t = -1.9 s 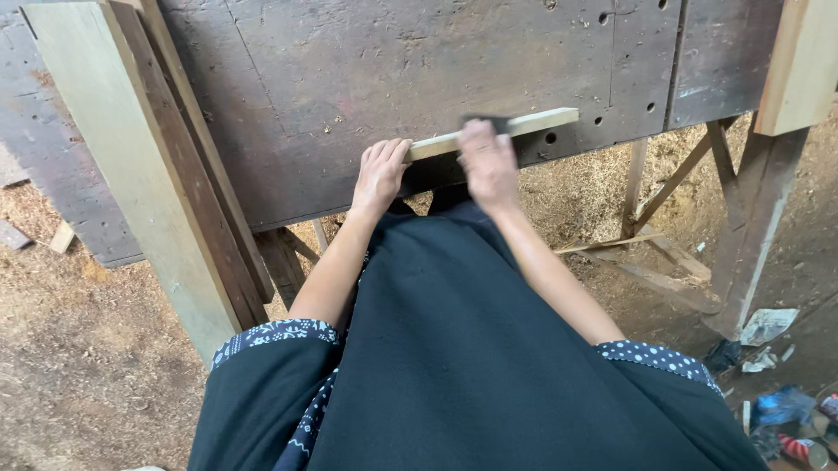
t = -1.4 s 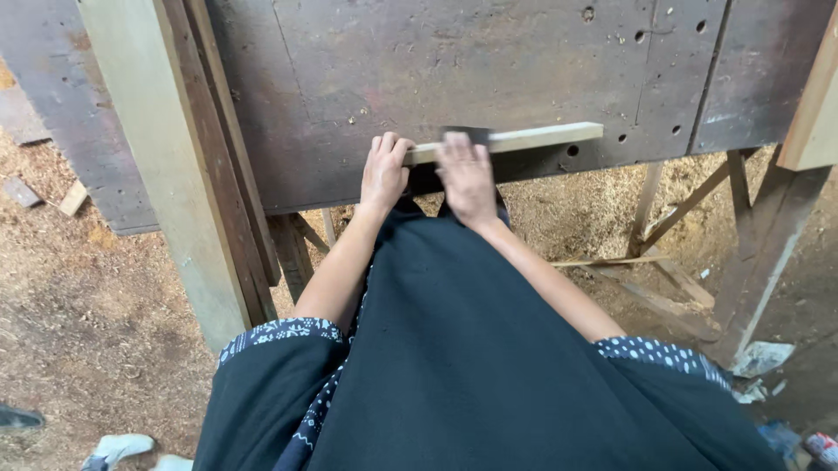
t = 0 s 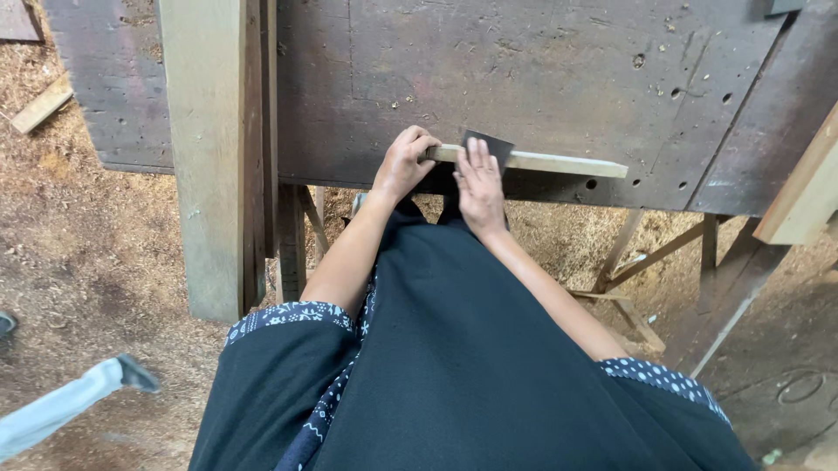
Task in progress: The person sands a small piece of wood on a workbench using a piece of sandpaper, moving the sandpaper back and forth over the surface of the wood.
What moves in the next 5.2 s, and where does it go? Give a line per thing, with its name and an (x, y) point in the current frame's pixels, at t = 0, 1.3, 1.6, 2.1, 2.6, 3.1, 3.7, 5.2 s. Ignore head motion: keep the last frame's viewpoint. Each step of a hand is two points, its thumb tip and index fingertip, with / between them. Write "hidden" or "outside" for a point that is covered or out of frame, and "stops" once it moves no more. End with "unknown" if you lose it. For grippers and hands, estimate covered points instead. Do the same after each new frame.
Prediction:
small pale wood strip: (519, 160) (508, 158) (509, 158) (504, 162) (500, 164) (495, 171) (499, 163) (492, 159)
dark sandpaper piece: (486, 152) (493, 159) (553, 164) (512, 160) (504, 157) (558, 174) (489, 161) (574, 170)
left hand: (430, 157)/(434, 141) (457, 164)/(464, 144) (454, 166)/(463, 148) (451, 167)/(460, 148) (448, 167)/(456, 149) stops
right hand: (453, 173)/(453, 145) (475, 185)/(478, 162) (517, 175)/(521, 155) (489, 178)/(489, 156) (491, 181)/(485, 159) (535, 186)/(541, 166) (487, 181)/(479, 168) (540, 178)/(547, 160)

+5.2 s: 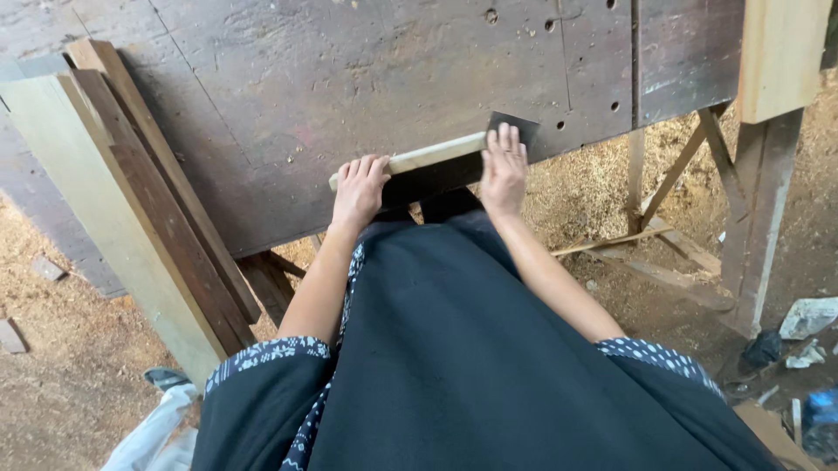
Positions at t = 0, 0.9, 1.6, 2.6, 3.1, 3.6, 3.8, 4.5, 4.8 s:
dark sandpaper piece: (512, 132) (458, 150) (509, 143) (454, 163) (462, 170) (488, 153) (485, 152) (469, 167) (472, 160)
left hand: (386, 180)/(385, 160) (390, 186)/(389, 167) (385, 197)/(392, 165) (408, 193)/(418, 163) stops
right hand: (482, 154)/(481, 134) (454, 175)/(448, 155) (484, 156)/(483, 140) (447, 186)/(441, 167) (467, 182)/(460, 166) (472, 177)/(465, 164) (483, 174)/(474, 160) (478, 182)/(465, 169) (468, 175)/(462, 158)

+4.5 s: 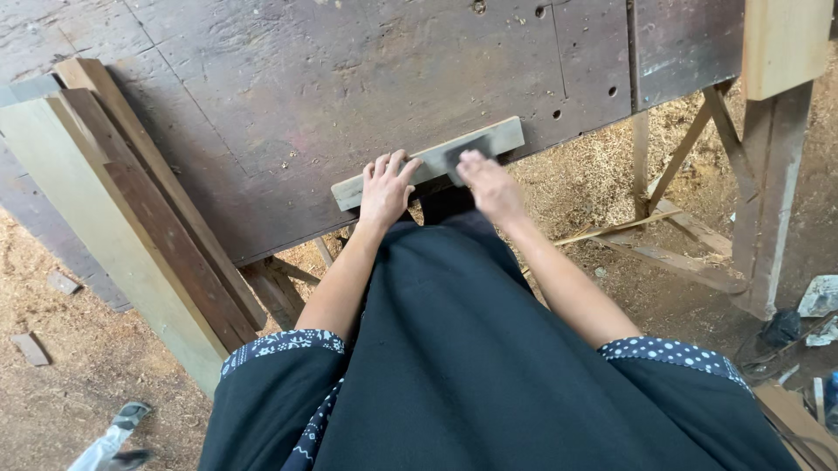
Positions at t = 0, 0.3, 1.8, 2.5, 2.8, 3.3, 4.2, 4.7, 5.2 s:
dark sandpaper piece: (469, 158) (472, 151) (488, 140) (489, 143) (491, 142) (466, 161) (465, 161) (491, 143) (463, 172)
right hand: (478, 174)/(465, 160) (468, 166)/(462, 149) (474, 160)/(466, 145) (476, 165)/(467, 149) (476, 157)/(473, 143) (475, 173)/(465, 160) (469, 174)/(461, 161) (484, 164)/(475, 148) (475, 183)/(463, 170)

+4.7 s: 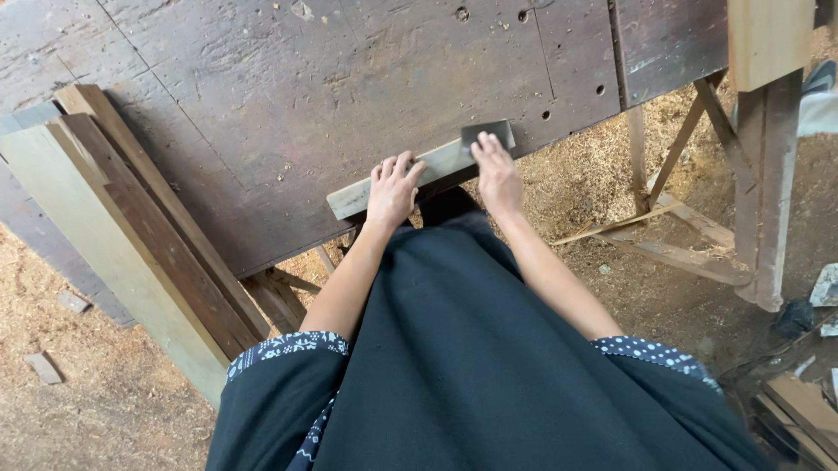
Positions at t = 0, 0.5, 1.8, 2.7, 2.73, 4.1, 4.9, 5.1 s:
small pale wood strip: (420, 170) (421, 172) (422, 164) (423, 167) (424, 167) (422, 148) (422, 155) (421, 156)
dark sandpaper piece: (486, 139) (459, 170) (480, 140) (471, 140) (478, 137) (482, 123) (476, 136) (470, 138)
left hand: (413, 193)/(423, 165) (414, 191)/(424, 164) (413, 191)/(421, 161) (409, 189)/(419, 157) (409, 190)/(419, 158) (413, 179)/(416, 149) stops
right hand: (479, 160)/(469, 145) (471, 180)/(459, 168) (462, 169)/(460, 153) (464, 163)/(455, 147) (464, 163)/(455, 146) (478, 149)/(476, 123) (465, 155)/(458, 132) (468, 157)/(460, 134)

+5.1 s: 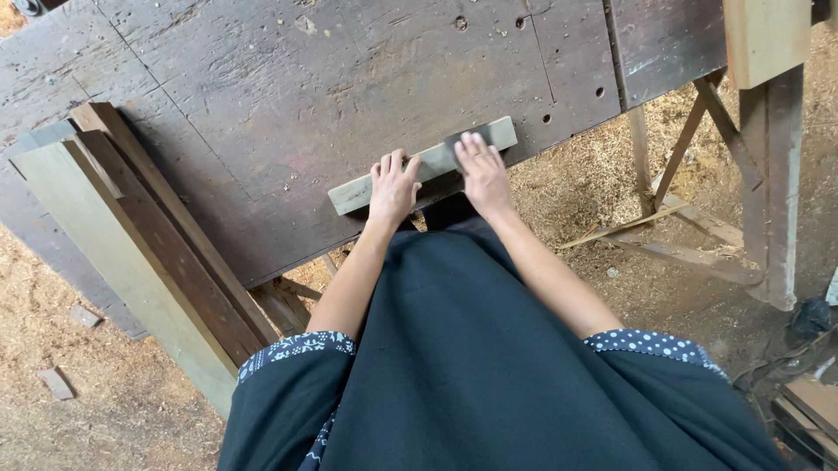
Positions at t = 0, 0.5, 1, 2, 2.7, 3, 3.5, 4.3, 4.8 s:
dark sandpaper piece: (470, 147) (448, 156) (471, 151) (465, 160) (473, 153) (462, 161) (487, 146) (458, 165) (490, 146)
left hand: (417, 188)/(418, 159) (415, 188)/(419, 159) (409, 193)/(416, 163) (413, 195)/(414, 158) (411, 197)/(413, 160) (407, 195)/(410, 158) (408, 197)/(412, 160) (402, 192)/(423, 163) (400, 196)/(419, 164)
right hand: (469, 165)/(460, 143) (456, 174)/(447, 150) (473, 166)/(461, 145) (476, 183)/(461, 167) (478, 168)/(468, 155) (476, 180)/(460, 159) (471, 161)/(464, 155) (462, 178)/(454, 158) (470, 166)/(469, 147)

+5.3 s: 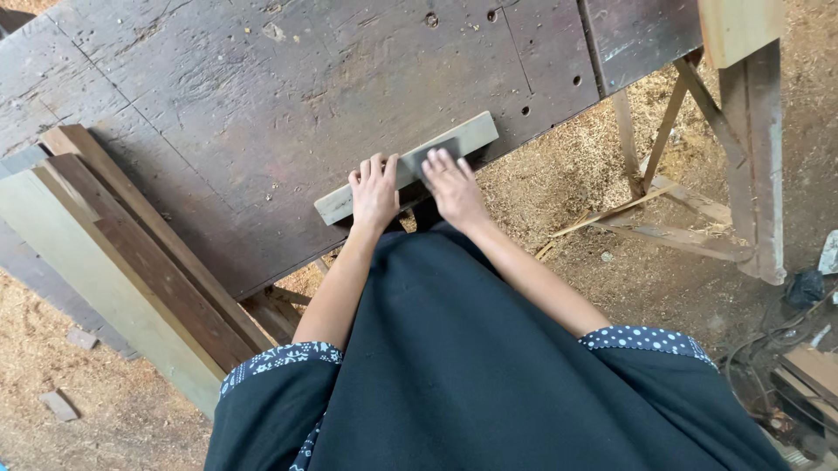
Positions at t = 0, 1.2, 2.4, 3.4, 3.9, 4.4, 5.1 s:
dark sandpaper piece: (437, 161) (445, 148) (451, 149) (458, 143) (470, 138) (474, 120) (470, 120)
left hand: (391, 191)/(394, 151) (393, 191)/(393, 153) (401, 185)/(411, 157) (403, 184)/(415, 158) (407, 182)/(413, 158) stops
right hand: (435, 179)/(430, 159) (449, 161)/(441, 143) (453, 168)/(444, 149) (454, 160)/(446, 141) (469, 155)/(457, 140) (460, 139)/(450, 121) (461, 139)/(448, 121)

